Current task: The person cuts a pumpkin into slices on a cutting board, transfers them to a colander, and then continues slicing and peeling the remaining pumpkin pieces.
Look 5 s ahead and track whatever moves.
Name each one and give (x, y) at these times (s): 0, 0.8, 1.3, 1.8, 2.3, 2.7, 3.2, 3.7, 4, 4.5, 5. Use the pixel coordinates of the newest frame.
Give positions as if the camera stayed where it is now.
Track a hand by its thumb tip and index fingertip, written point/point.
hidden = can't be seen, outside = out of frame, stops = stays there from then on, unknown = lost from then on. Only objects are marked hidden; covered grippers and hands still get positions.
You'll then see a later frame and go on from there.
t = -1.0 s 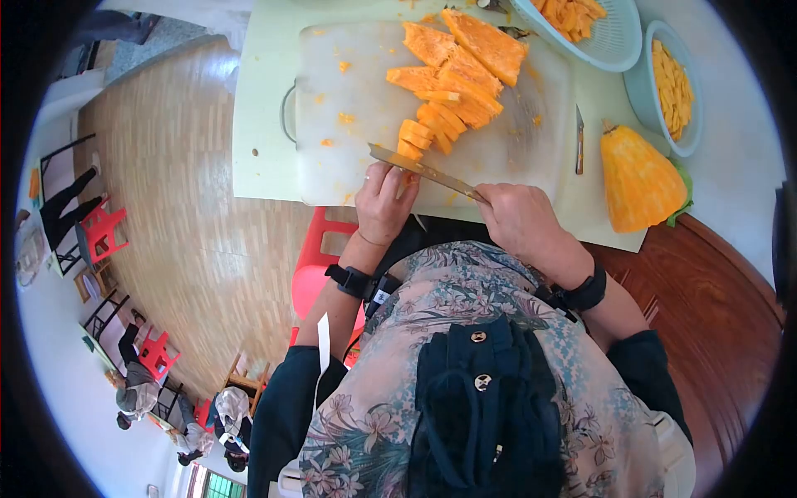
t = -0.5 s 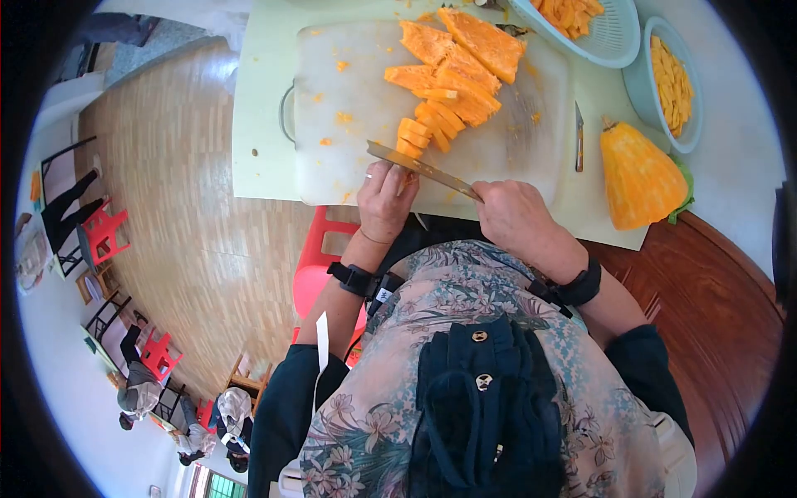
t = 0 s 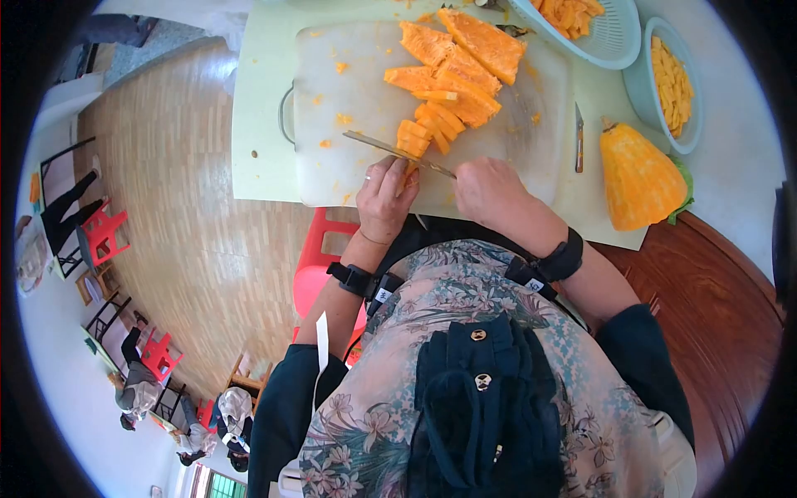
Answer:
steel cleaver: (403, 154) (428, 180) (432, 184) (421, 180) (390, 159) (404, 148) (427, 190) (387, 168) (390, 152) (384, 146) (519, 153)
left hand: (411, 177)/(405, 161) (407, 183)/(398, 172) (406, 186)/(400, 180) (406, 186)/(400, 172) (406, 182)/(400, 169) (408, 187)/(396, 174) (404, 189)/(400, 177) (407, 186)/(403, 175) (410, 181)/(406, 174) (415, 186)/(419, 176) (461, 152)/(447, 115)
right hand: (464, 186)/(468, 189) (486, 209)/(489, 206) (492, 215)/(495, 214) (481, 212)/(482, 208) (449, 195)/(455, 195) (459, 186)/(464, 188) (484, 217)/(489, 217) (451, 201)/(455, 199) (452, 189)/(454, 189) (437, 183)/(439, 182) (538, 203)/(539, 203)

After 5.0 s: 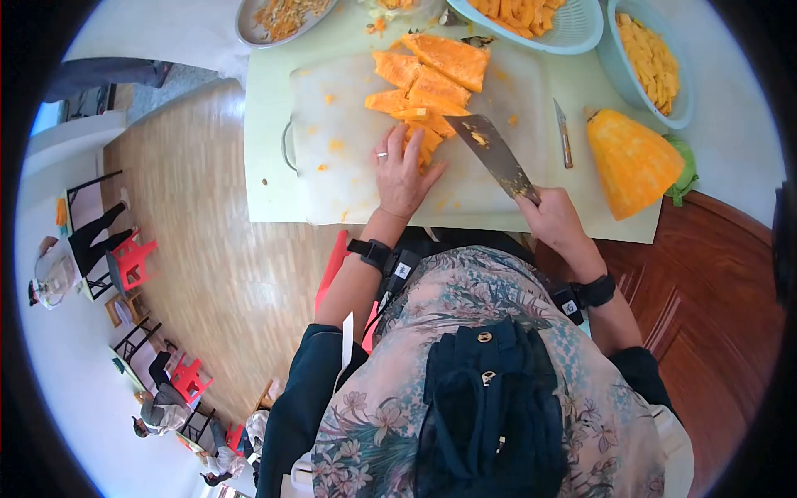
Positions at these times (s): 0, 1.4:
steel cleaver: (493, 154) (538, 157)
bunch of pumpkin slices: (421, 137) outside
left hand: (440, 162)/(419, 129) outside
right hand: (518, 199)/(523, 200) (549, 203)/(550, 206)

